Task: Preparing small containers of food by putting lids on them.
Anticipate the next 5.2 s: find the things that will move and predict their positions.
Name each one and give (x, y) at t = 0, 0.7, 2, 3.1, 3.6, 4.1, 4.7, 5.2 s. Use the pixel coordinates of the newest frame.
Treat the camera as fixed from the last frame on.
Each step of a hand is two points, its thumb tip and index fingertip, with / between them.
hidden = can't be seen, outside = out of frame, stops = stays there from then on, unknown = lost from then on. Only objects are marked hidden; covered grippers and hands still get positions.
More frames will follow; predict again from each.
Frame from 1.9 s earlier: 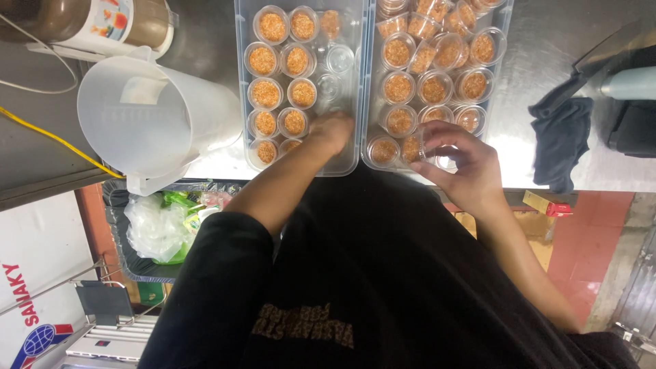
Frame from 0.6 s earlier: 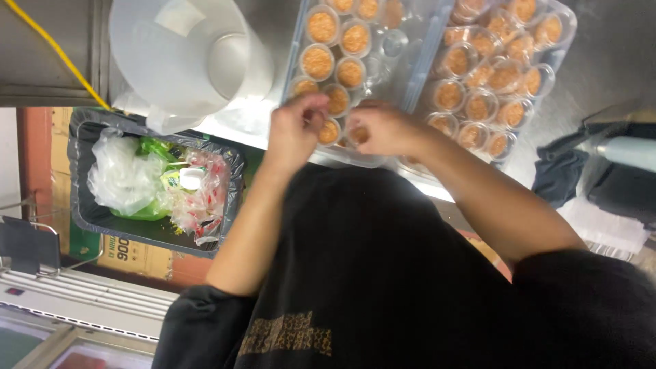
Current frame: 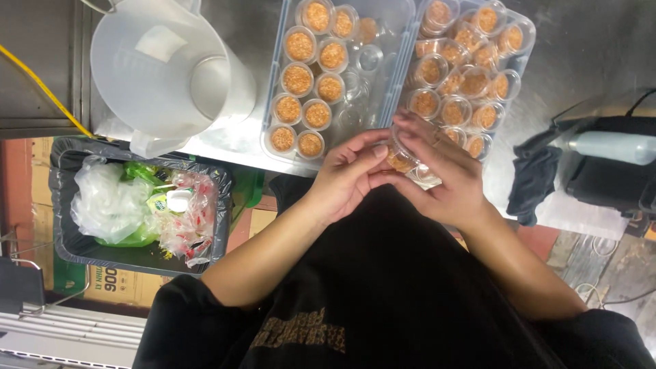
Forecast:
small clear cup of orange food: (401, 158) (368, 144) (338, 147) (338, 147) (338, 147) (338, 147) hidden hidden
small clear cup of orange food: (310, 145) (310, 145) (310, 145) hidden (326, 142) (319, 128) (383, 131) (386, 151)
small clear round lid: hidden hidden hidden hidden hidden (368, 71) (388, 127) (401, 149)
left hand: (378, 153)/(391, 133) (376, 157)/(375, 113) (294, 148)/(293, 134) (318, 153)/(313, 139) (332, 164)/(323, 129) (331, 140)/(309, 108) (393, 149)/(371, 108) (394, 169)/(384, 129)
right hand: (388, 173)/(399, 131) (362, 153)/(374, 119) (343, 129)/(341, 124) (365, 70)/(363, 64) (363, 80)/(362, 72) (374, 74)/(379, 66) (402, 120)/(396, 108) (404, 173)/(407, 135)

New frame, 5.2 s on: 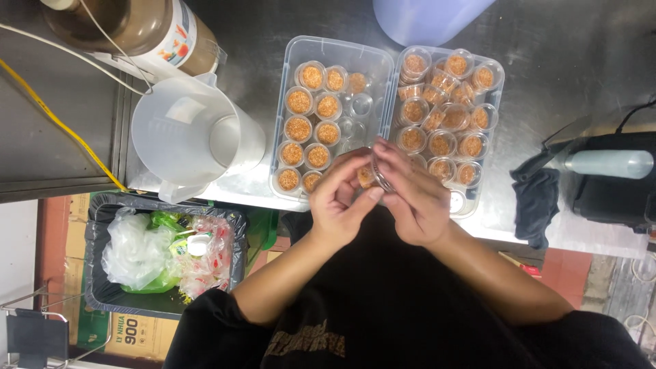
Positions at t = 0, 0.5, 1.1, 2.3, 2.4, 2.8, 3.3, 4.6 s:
small clear cup of orange food: (369, 175) (385, 180) (343, 177) (341, 181) (341, 181) (341, 181) (341, 181) hidden
small clear cup of orange food: (318, 157) (318, 157) hidden hidden hidden (312, 155) (317, 153) (350, 175)
small clear round lid: (378, 172) (394, 178) (346, 174) (341, 181) (341, 181) (341, 181) (341, 181) hidden
small clear round lid: hidden hidden hidden hidden hidden hidden (349, 101) (360, 173)
left hand: (378, 191)/(366, 157) (394, 200)/(389, 166) (325, 163)/(327, 151) (321, 168)/(317, 142) (320, 169)/(316, 145) (324, 169)/(307, 141) (330, 163)/(308, 135) (359, 185)/(353, 150)
right hand: (383, 192)/(381, 160) (391, 206)/(397, 178) (352, 187)/(358, 166) (352, 119)/(351, 116) (351, 114)/(351, 112) (351, 113)/(353, 107) (363, 109)/(357, 103) (360, 194)/(358, 153)

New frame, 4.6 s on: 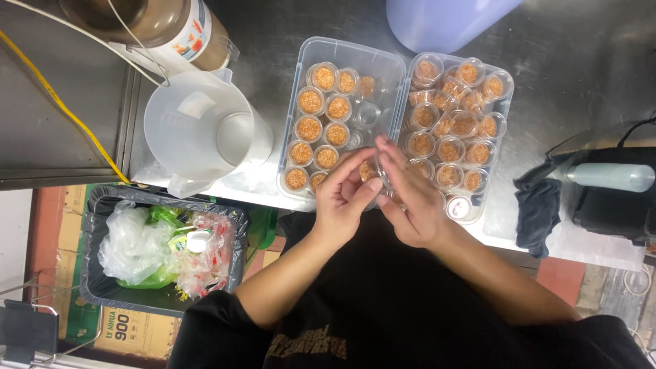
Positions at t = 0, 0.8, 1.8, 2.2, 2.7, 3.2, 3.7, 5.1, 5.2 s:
small clear cup of orange food: (371, 171) (367, 195) (376, 191) (352, 177) (354, 183) (357, 190) (357, 190) (357, 190) hidden
small clear cup of orange food: (326, 157) (326, 157) (326, 157) (326, 157) (326, 157) hidden hidden (359, 166) (361, 174)
small clear round lid: (381, 170) (376, 192) (387, 190) (359, 174) (354, 182) (357, 190) (357, 190) (357, 190) hidden
left hand: (378, 182)/(375, 148) (373, 203)/(365, 168) (389, 211)/(383, 199) (350, 181)/(348, 165) (299, 149)/(299, 137) (328, 163)/(328, 146) (333, 168)/(329, 146) (372, 182)/(355, 149) (371, 187)/(359, 153)
right hand: (380, 191)/(383, 150) (367, 202)/(374, 170) (371, 212)/(388, 182) (365, 203)/(366, 179) (354, 195)/(359, 184) (368, 143)/(365, 143) (363, 127)/(360, 123) (372, 181)/(369, 153) (373, 190)/(372, 159)

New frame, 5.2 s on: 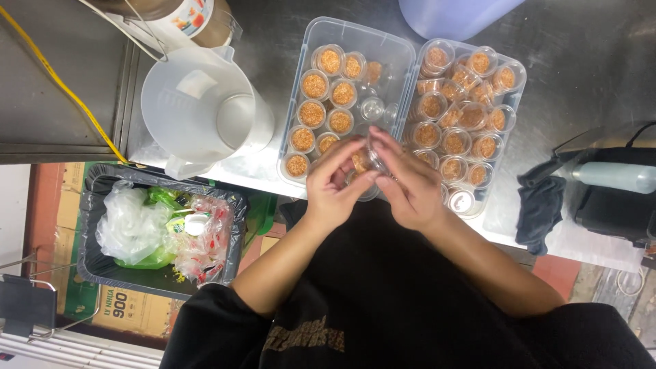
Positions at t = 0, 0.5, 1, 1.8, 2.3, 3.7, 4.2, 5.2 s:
small clear cup of orange food: (364, 160) (383, 180) (394, 174) (411, 178) (410, 171) (362, 186) stops
small clear cup of orange food: (323, 169) (323, 169) (323, 169) (323, 169) (323, 169) hidden hidden (376, 153)
small clear round lid: (374, 156) (390, 176) (404, 174) (421, 181) (420, 171) (362, 186) stops
left hand: (374, 174)/(363, 138) (374, 170)/(384, 150) (400, 192)/(394, 148) (412, 188)/(418, 154) (421, 193)/(421, 148) (330, 179)/(324, 158) (330, 182)/(324, 164) (383, 170)/(370, 132)
right hand: (375, 176)/(375, 144) (371, 193)/(388, 155) (387, 183)/(407, 153) (399, 189)/(426, 158) (403, 179)/(427, 141) (362, 142)/(359, 142) (353, 146)/(354, 149) (384, 142)/(385, 140)

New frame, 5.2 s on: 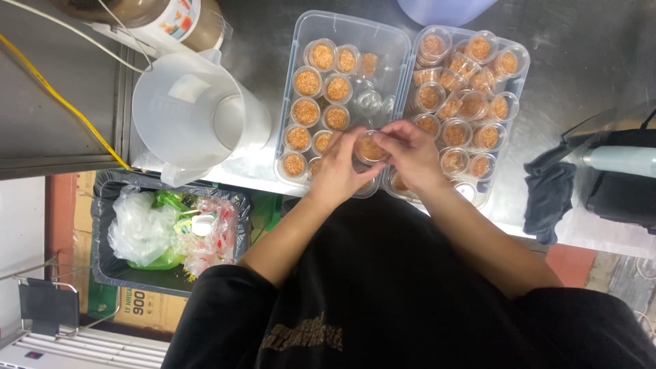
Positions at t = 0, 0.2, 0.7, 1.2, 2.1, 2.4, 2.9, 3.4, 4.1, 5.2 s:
small clear cup of orange food: (371, 148) (378, 145) (383, 171) (394, 192) (358, 155) (356, 175) (356, 179) (356, 179) (356, 179) hidden
small clear cup of orange food: (324, 142) (324, 142) (324, 142) (324, 142) (324, 142) (324, 142) hidden hidden (352, 144) (368, 185)
small clear round lid: (373, 145) (381, 142) (396, 169) (407, 187) (367, 155) (356, 174) (356, 179) (356, 179) (356, 179) hidden
small clear round lid: hidden hidden hidden hidden hidden hidden hidden hidden (368, 135) (380, 182)
left hand: (379, 165)/(362, 128) (385, 165)/(369, 135) (394, 192)/(386, 151) (408, 214)/(399, 173) (355, 169)/(347, 134) (302, 168)/(298, 158) (324, 162)/(319, 127) (320, 153)/(313, 132) (371, 153)/(340, 121) (363, 191)/(370, 161)
right hand: (378, 136)/(380, 133) (390, 137)/(390, 128) (398, 193)/(403, 166) (397, 219)/(419, 196) (366, 184)/(368, 164) (356, 190)/(357, 176) (355, 130)/(355, 127) (351, 123)/(351, 116) (373, 147)/(378, 141) (366, 208)/(369, 184)

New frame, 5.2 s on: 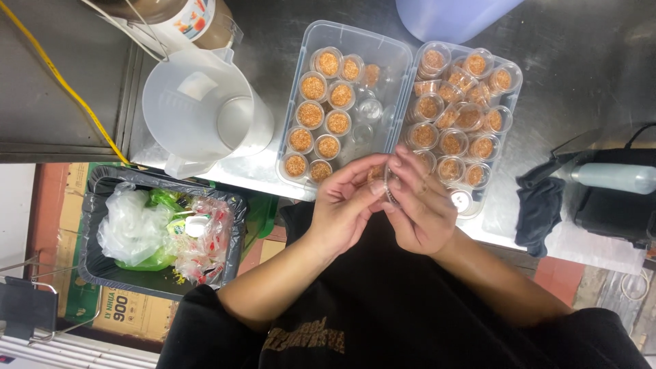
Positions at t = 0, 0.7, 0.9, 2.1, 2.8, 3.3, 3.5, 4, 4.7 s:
small clear cup of orange food: (380, 182) (390, 189) (393, 188) (360, 186) stops
small clear cup of orange food: (327, 147) (327, 147) (327, 147) (327, 147) hidden hidden hidden (337, 137) (363, 137)
small clear round lid: (390, 181) (401, 189) (404, 188) (360, 186) stops
small clear round lid: hidden hidden hidden hidden hidden hidden hidden (372, 92) (368, 129)
left hand: (378, 186)/(385, 158) (392, 207)/(396, 170) (394, 204)/(399, 169) (306, 140)/(302, 126) (326, 156)/(321, 141) (324, 163)/(321, 140) (335, 153)/(325, 143) (347, 155)/(335, 124) (375, 153)/(354, 124)
right hand: (381, 201)/(389, 175) (393, 211)/(404, 190) (398, 210)/(409, 189) (345, 156)/(353, 145) (364, 130)/(364, 131) (362, 136)/(360, 134) (361, 136)/(359, 128) (379, 104)/(379, 95) (372, 123)/(372, 117)

